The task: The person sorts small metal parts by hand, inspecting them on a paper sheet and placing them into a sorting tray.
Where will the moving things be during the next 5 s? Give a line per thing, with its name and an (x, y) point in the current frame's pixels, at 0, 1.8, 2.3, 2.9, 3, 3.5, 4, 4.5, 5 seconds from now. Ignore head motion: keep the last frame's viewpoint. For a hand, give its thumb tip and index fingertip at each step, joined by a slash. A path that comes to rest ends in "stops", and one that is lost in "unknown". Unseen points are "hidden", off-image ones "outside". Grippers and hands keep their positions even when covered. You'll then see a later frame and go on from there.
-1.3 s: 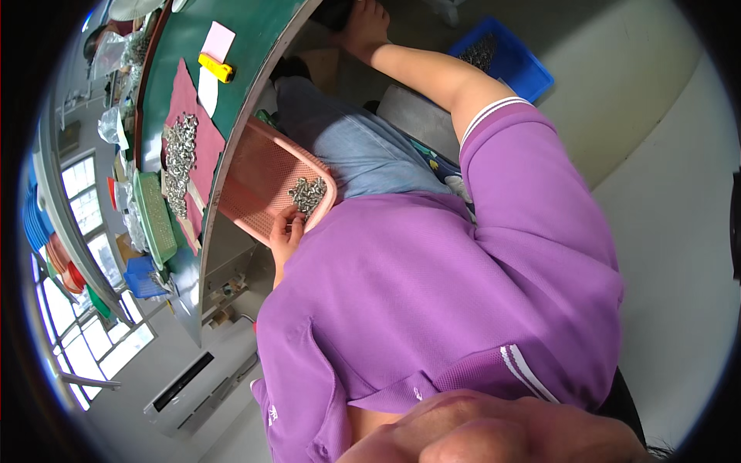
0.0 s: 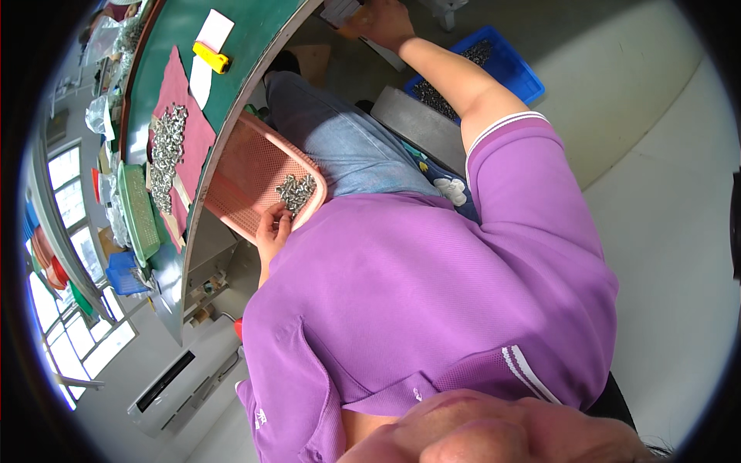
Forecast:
pink plastic basket: (262, 181) (274, 182) (269, 184) (267, 202) stops
left hand: (284, 215)/(282, 203) (275, 193)/(276, 186) (252, 205)/(268, 217) (228, 218)/(221, 205) (211, 219)/(210, 203) (179, 208)/(167, 191) (211, 171)/(179, 156) (211, 170)/(178, 150) (212, 177)/(178, 152)
right hand: (351, 17)/outside (402, 71)/(404, 62) (322, 155)/(326, 152) (235, 248)/(241, 237) (216, 250)/(227, 237) (201, 227)/(202, 226) (207, 136)/(203, 120) (208, 156)/(198, 146) (206, 164)/(200, 158)

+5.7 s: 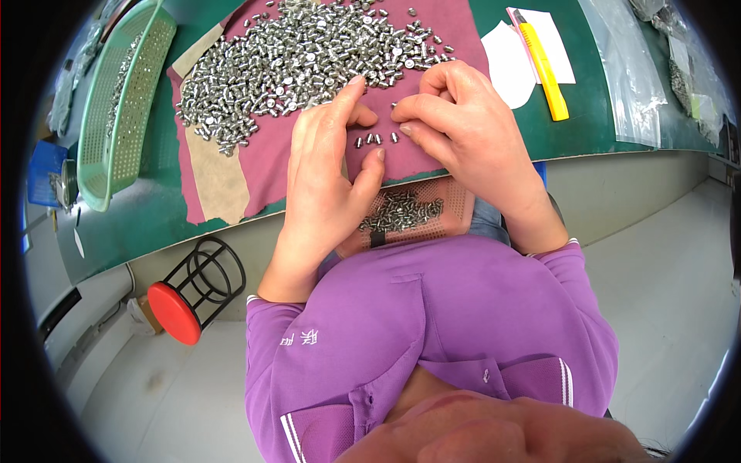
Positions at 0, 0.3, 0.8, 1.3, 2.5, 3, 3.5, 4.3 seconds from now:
small metal part: hidden hidden hidden (407, 99) (407, 129) (404, 130) (408, 129) hidden
left hand: (373, 148)/(366, 76) (363, 150)/(354, 79) (357, 155)/(342, 84) (365, 161)/(327, 77) (370, 158)/(333, 74) (368, 159)/(333, 75) (367, 159)/(334, 78) (373, 156)/(358, 85)
right hand: (414, 128)/(410, 113) (411, 124)/(414, 110) (415, 134)/(406, 124) (421, 111)/(415, 93) (409, 139)/(414, 120) (404, 141)/(409, 122) (408, 140)/(417, 120) (397, 150)/(404, 138)

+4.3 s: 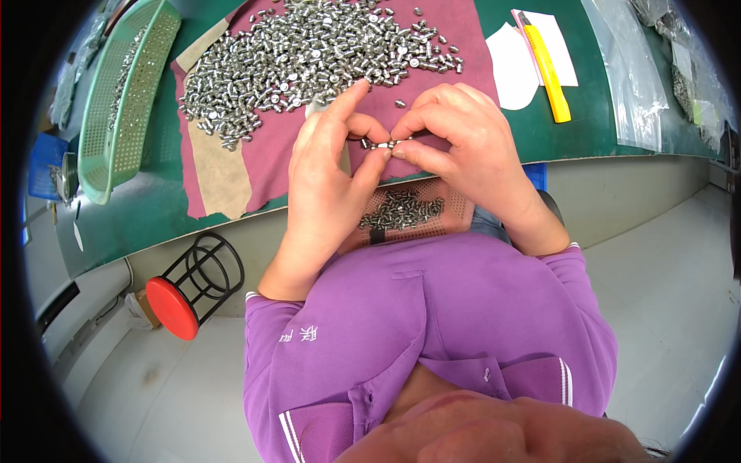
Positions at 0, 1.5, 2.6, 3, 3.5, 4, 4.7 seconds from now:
left hand: (376, 154)/(363, 82) (351, 163)/(340, 88) (369, 125)/(350, 49) (377, 148)/(358, 68) (374, 149)/(363, 77) (369, 147)/(367, 75) (370, 158)/(352, 86)
right hand: (400, 148)/(408, 136) (391, 185)/(386, 158) (399, 98)/(395, 60) (404, 135)/(398, 103) (408, 136)/(409, 115) (402, 141)/(403, 126) (404, 140)/(409, 123)

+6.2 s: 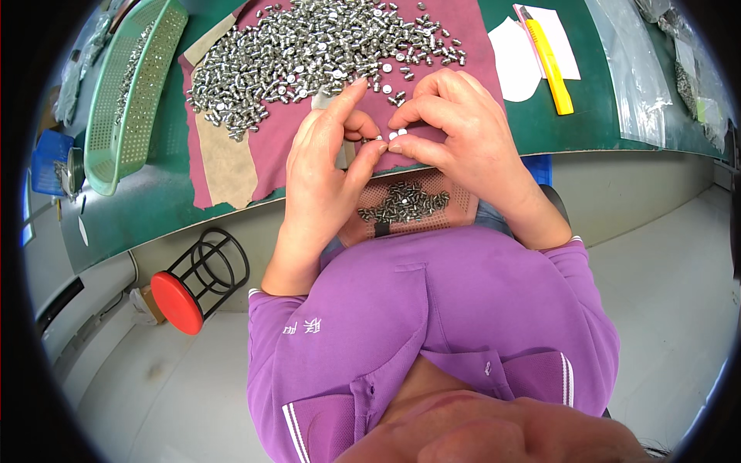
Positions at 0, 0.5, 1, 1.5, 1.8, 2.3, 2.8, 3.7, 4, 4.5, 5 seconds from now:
small metal part: (365, 141) (365, 136) (368, 144) (392, 180) hidden hidden hidden hidden hidden hidden hidden
small metal part: (379, 138) (378, 140) (378, 140) (396, 179) hidden hidden hidden hidden hidden hidden hidden
small metal part: (393, 135) (394, 135) (394, 135) (402, 167) hidden hidden hidden hidden hidden hidden hidden
small metal part: (402, 132) (403, 132) (403, 132) (408, 165) hidden hidden hidden hidden hidden hidden hidden
left hand: (376, 147)/(366, 79) (365, 147)/(348, 80) (368, 161)/(346, 80) (390, 191)/(397, 117) (366, 126)/(353, 52) (378, 142)/(369, 62) (382, 134)/(385, 70) (379, 142)/(378, 79) (367, 145)/(361, 81) (368, 144)/(361, 80) (381, 143)/(374, 76)
right hand: (399, 143)/(405, 123) (403, 146)/(406, 119) (406, 150)/(407, 117) (411, 170)/(413, 150) (434, 91)/(429, 62) (429, 106)/(401, 99) (407, 131)/(408, 111) (405, 131)/(408, 114) (416, 127)/(421, 106) (414, 132)/(425, 113) (411, 139)/(423, 111)

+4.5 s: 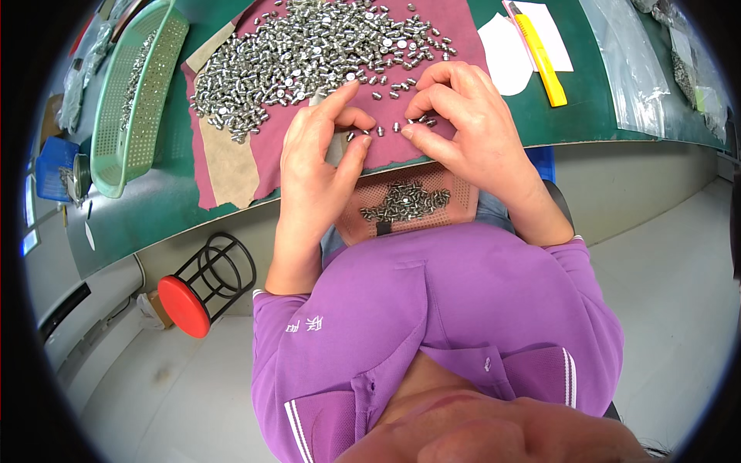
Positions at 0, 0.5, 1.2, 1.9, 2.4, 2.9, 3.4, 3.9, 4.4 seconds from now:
small metal part: (423, 118) (423, 118) (425, 118) (425, 119) (420, 121) (416, 123) (418, 123) (416, 127) (414, 130)
left hand: (366, 143)/(355, 81) (378, 141)/(367, 77) (373, 139)/(369, 82) (372, 142)/(367, 74) (362, 142)/(359, 81) (368, 144)/(355, 79) (375, 135)/(364, 77) (375, 148)/(376, 88) (340, 143)/(329, 85)
right hand: (409, 129)/(419, 111) (407, 137)/(417, 109) (431, 124)/(432, 109) (428, 124)/(431, 109) (424, 126)/(427, 113) (421, 129)/(425, 113) (396, 133)/(408, 122) (396, 148)/(406, 125) (418, 135)/(422, 119)

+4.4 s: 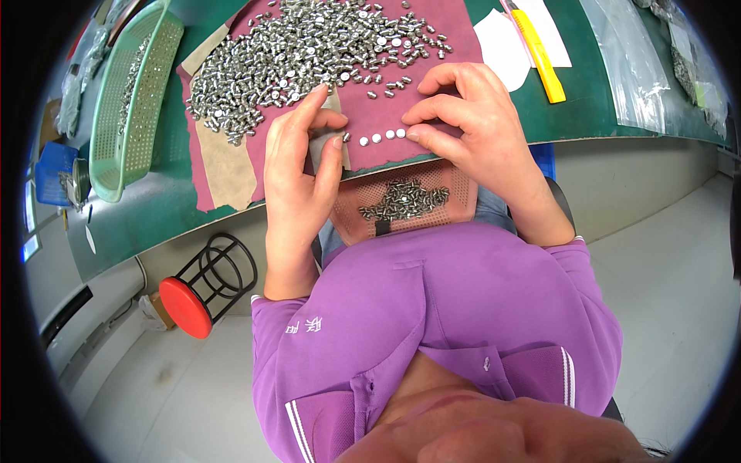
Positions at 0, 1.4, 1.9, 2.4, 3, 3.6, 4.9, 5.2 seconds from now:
left hand: (336, 143)/(323, 85) (356, 137)/(348, 80) (382, 135)/(374, 68) (378, 137)/(379, 78) (375, 138)/(377, 80) (372, 135)/(375, 80) (360, 141)/(358, 84) (366, 141)/(358, 85)
right hand: (414, 133)/(418, 117) (428, 116)/(430, 93) (405, 114)/(395, 93) (404, 126)/(404, 106) (415, 123)/(409, 104) (412, 118)/(413, 102) (428, 119)/(428, 104) (431, 121)/(432, 106)

